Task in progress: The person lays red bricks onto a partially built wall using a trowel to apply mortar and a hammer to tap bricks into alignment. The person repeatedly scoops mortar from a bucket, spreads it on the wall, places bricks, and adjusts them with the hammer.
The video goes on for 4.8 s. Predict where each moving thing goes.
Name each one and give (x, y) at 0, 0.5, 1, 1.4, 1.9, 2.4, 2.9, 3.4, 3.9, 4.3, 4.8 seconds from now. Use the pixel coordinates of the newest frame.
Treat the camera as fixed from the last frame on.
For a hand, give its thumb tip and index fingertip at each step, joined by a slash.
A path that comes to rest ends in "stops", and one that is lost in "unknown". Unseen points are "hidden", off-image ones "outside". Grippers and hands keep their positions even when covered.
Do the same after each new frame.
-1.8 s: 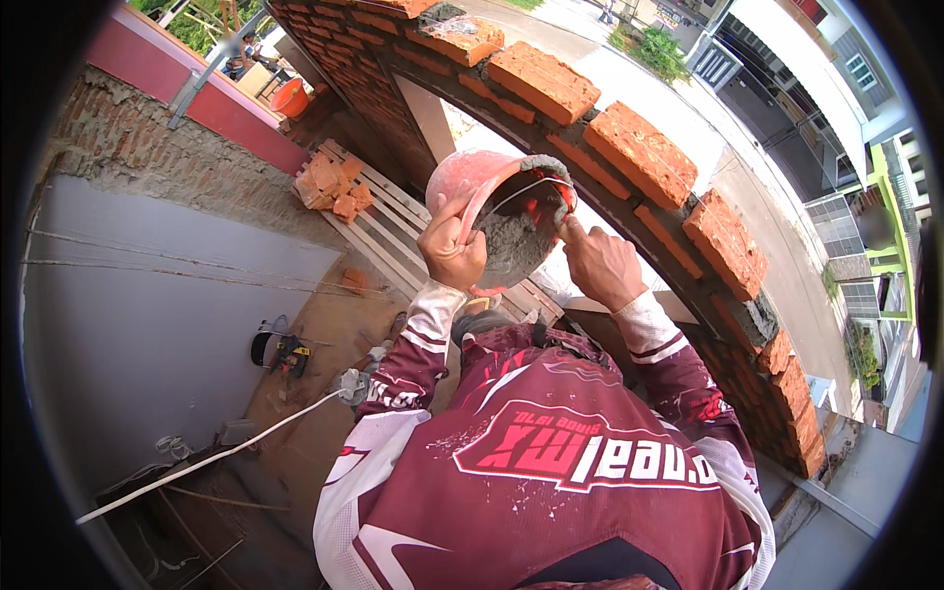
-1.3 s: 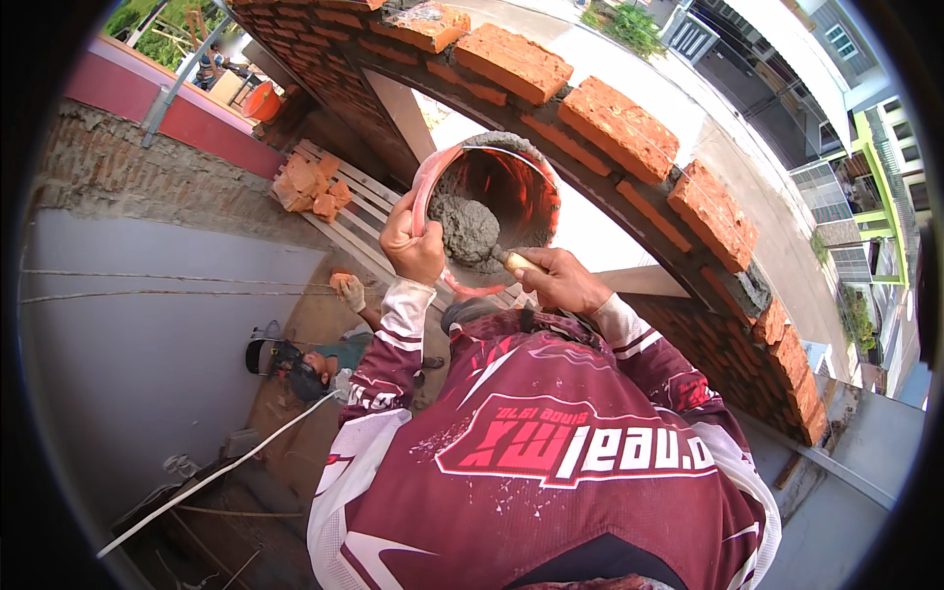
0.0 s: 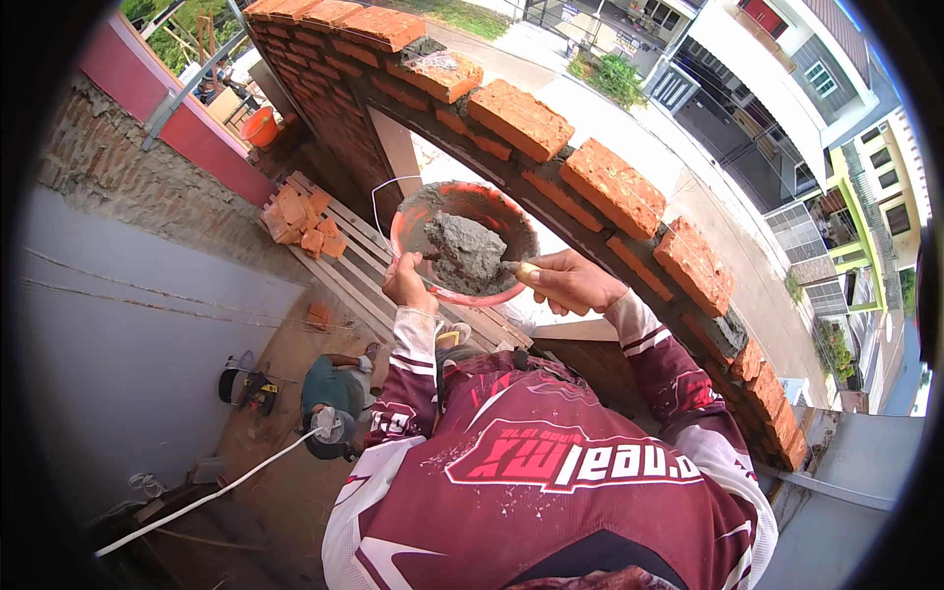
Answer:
orange mortar bucket: (463, 243) (427, 283) (429, 281) (466, 231) (464, 243) (468, 247) (470, 238) (479, 231) (472, 245) (439, 236) (472, 261)
trowel with wooden handle: (494, 260) (483, 39) (499, 67) (486, 223) (501, 219) (480, 278) (484, 267) (510, 227) (521, 296) (511, 256) (477, 306)
left hand: (414, 256)/(413, 245) (394, 308)/(391, 300) (398, 300)/(396, 297) (410, 253)/(410, 231) (429, 257)/(426, 229) (430, 278)/(427, 283) (415, 254)/(420, 246) (446, 251)/(442, 259) (482, 289)/(479, 300) (426, 274)/(421, 288) (430, 272)/(431, 268)
right hand: (529, 271)/(522, 285) (503, 52)/(513, 74) (539, 126)/(529, 91) (501, 265)/(496, 241) (517, 274)/(508, 246) (501, 309)/(497, 300) (509, 288)/(500, 260) (521, 282)/(515, 251) (519, 316)/(513, 311) (544, 284)/(531, 256) (494, 316)/(491, 326)

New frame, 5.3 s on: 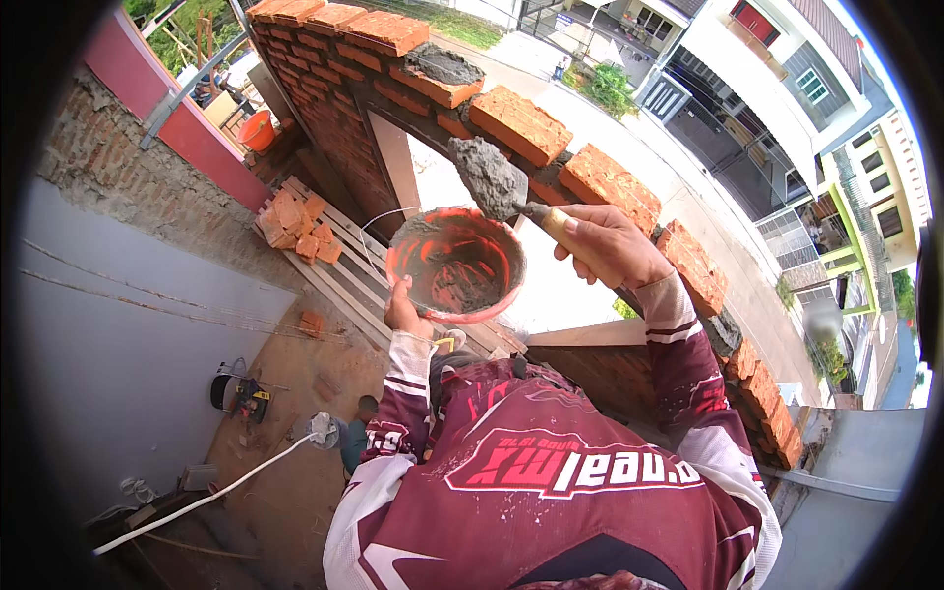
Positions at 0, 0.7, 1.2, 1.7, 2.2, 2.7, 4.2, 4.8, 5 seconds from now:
orange mortar bucket: (454, 265) (438, 271) (467, 228) (468, 229) (475, 233) (427, 277) (406, 307) (410, 337) (407, 343)
trowel with wooden handle: (518, 202) (544, 75) (483, 262) (460, 263) (480, 284) (501, 202) (596, 332) (589, 345) (601, 353)
left hand: (405, 275)/(405, 270) (400, 288)/(396, 284) (417, 248)/(416, 225) (418, 250)/(417, 218) (458, 265)/(456, 271) (389, 293)/(385, 291) (409, 328)/(413, 340) (405, 354)/(397, 371) (398, 357)/(398, 370)
right hand: (568, 217)/(546, 222) (577, 133)/(569, 106) (514, 275)/(505, 250) (487, 294)/(480, 287) (490, 304)/(492, 300) (545, 215)/(524, 215) (596, 340)/(603, 338) (592, 360)/(595, 356) (602, 365)/(606, 361)

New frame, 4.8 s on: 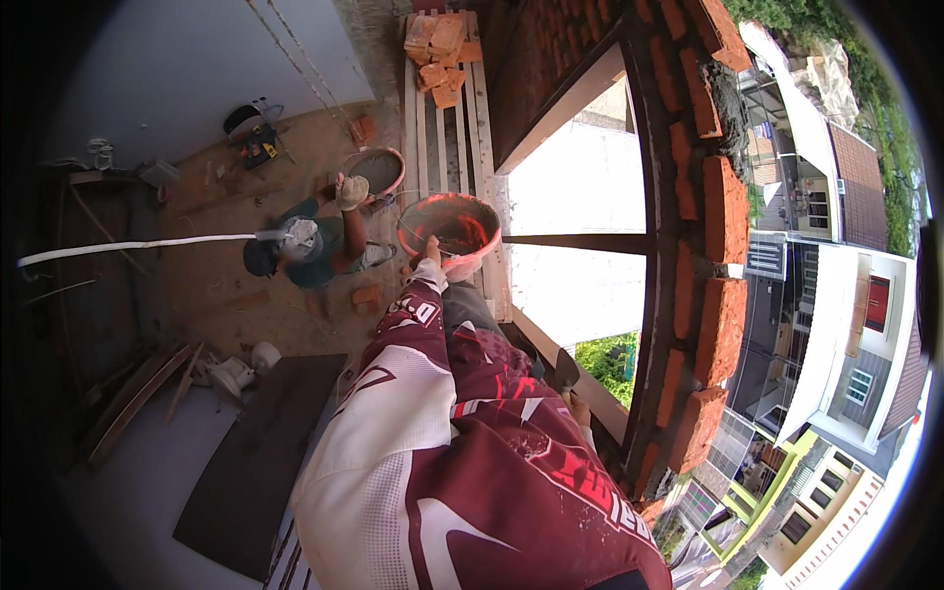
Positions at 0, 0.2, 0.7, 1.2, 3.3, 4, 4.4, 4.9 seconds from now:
orange mortar bucket: (448, 235) (442, 236) (422, 229) (398, 245) hidden hidden hidden hidden
trowel with wooden handle: (569, 383) (570, 397) (566, 410) (562, 414) (521, 398) (559, 318) (607, 276) (779, 253)
left hand: (432, 243)/(409, 248) (424, 241)/(411, 249) (406, 235)/(403, 242) (373, 246)/(370, 255) (597, 123)/(590, 108) (403, 234)/(394, 232) (411, 196)/(406, 197) (405, 187)/(400, 187)
right hand: (561, 397)/(564, 394) (563, 407)/(566, 405) (564, 416)/(563, 418) (556, 423)/(560, 421) (505, 404)/(509, 409) (547, 335)/(562, 328) (574, 294)/(582, 299) (748, 259)/(738, 248)

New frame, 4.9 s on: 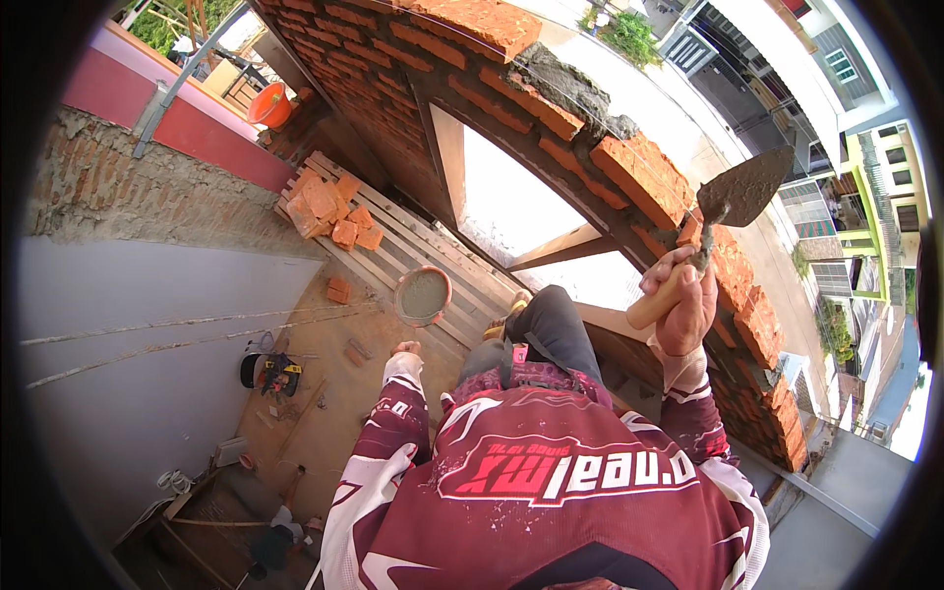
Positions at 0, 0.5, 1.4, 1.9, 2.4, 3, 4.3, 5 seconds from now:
trowel with wooden handle: (714, 224) (769, 96) (617, 44) (592, 45) (586, 51) (576, 49) (614, 11) (705, 15)
left hand: (417, 344)/(414, 346) (388, 316)/(384, 314) (473, 80)/(416, 44) (461, 68)/(407, 37) (409, 67)/(386, 70) (392, 68)/(405, 75) (458, 71)/(412, 52) (468, 74)/(412, 42)
right hand: (689, 266)/(675, 253) (759, 106)/(732, 90) (592, 41)/(592, 50) (571, 41)/(568, 54) (567, 47)/(560, 58) (559, 48)/(551, 57) (590, 15)/(584, 18) (684, 33)/(671, 24)

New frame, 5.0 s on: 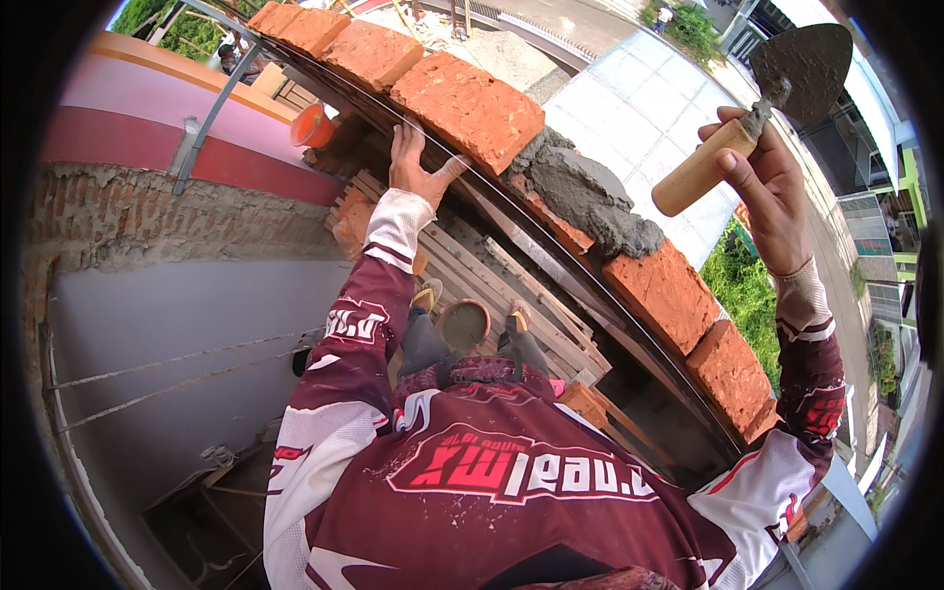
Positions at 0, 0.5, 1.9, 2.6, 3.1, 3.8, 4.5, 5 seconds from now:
trowel with wooden handle: (765, 109) (782, 196) (561, 97) (563, 100) (559, 97) (649, 66) (613, 63) (613, 65)
left hand: (470, 162)/(410, 119) (428, 144)/(413, 113) (452, 142)/(419, 100) (452, 142)/(422, 100) (452, 142)/(422, 100) (472, 170)/(405, 97) (466, 174)/(389, 103) (453, 165)/(387, 110)
right hand: (727, 150)/(716, 113) (743, 247)/(739, 209) (523, 191)/(558, 147) (526, 187)/(556, 152) (523, 185)/(557, 149) (619, 64)/(629, 71) (578, 65)/(592, 78) (577, 68)/(584, 83)

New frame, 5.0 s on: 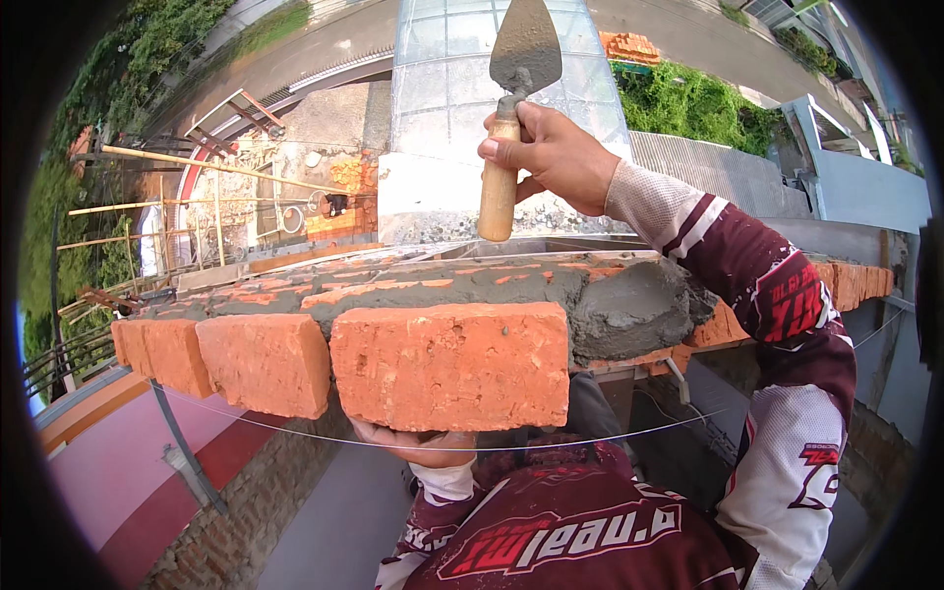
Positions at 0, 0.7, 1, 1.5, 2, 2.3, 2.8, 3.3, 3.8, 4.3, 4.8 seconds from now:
trowel with wooden handle: (513, 97) (481, 135) (515, 98) (646, 194) (710, 193) (700, 188) (700, 191) (500, 284) (462, 281) (472, 279) (487, 274)
left hand: (475, 392)/(346, 395) (473, 398)/(349, 402) (483, 405)/(362, 404) (486, 412)/(376, 416) (488, 413)/(375, 417) (492, 409)/(372, 414) (503, 405)/(372, 373) (433, 387)/(361, 372) (326, 353)/(305, 317) (358, 353)/(330, 245) (367, 348)/(344, 236)
right hand: (483, 146)/(494, 146) (467, 194)/(472, 178) (566, 191)/(549, 151) (681, 305)/(681, 261) (719, 320)/(725, 283) (711, 301)/(720, 265) (705, 311)/(729, 271) (560, 398)/(594, 322) (544, 388)/(540, 291) (541, 376)/(541, 286) (559, 370)/(565, 292)

